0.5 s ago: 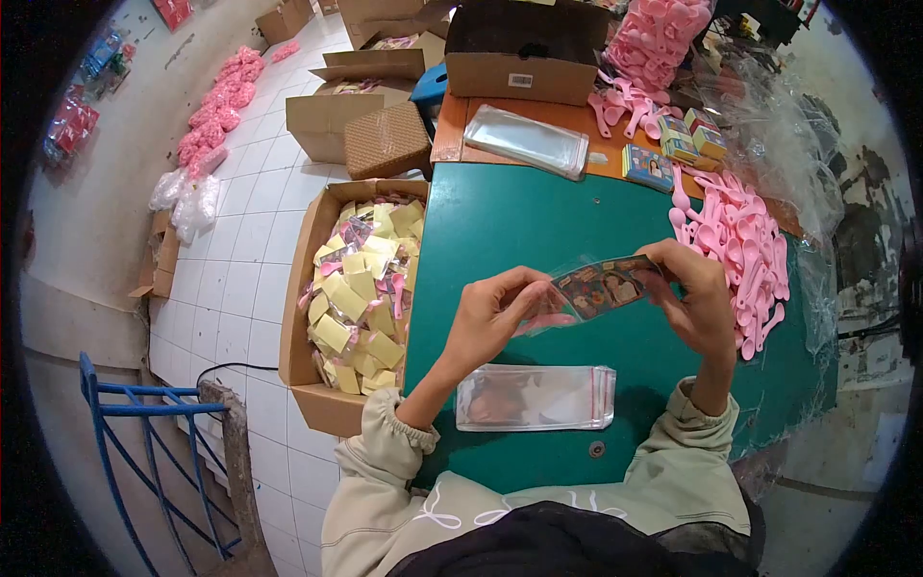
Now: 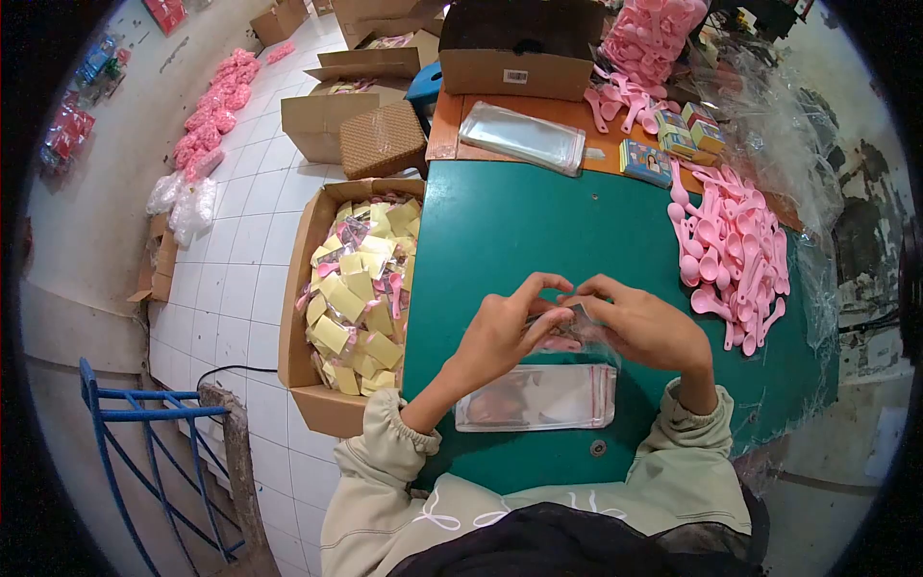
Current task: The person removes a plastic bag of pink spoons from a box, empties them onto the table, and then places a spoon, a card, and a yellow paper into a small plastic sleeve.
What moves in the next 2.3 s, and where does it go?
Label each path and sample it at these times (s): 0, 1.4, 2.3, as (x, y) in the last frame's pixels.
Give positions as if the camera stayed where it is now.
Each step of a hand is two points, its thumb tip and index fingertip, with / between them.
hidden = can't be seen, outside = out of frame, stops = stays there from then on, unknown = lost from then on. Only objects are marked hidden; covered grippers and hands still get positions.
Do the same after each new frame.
clear plastic sleeve: (577, 329) (546, 272) (543, 267)
picture card with yellow back: (584, 317) (543, 240) (542, 244)
left hand: (565, 314)/(562, 286) (516, 289)/(508, 258) (527, 304)/(518, 268)
right hand: (591, 331)/(583, 310) (562, 311)/(552, 277) (537, 335)/(539, 324)

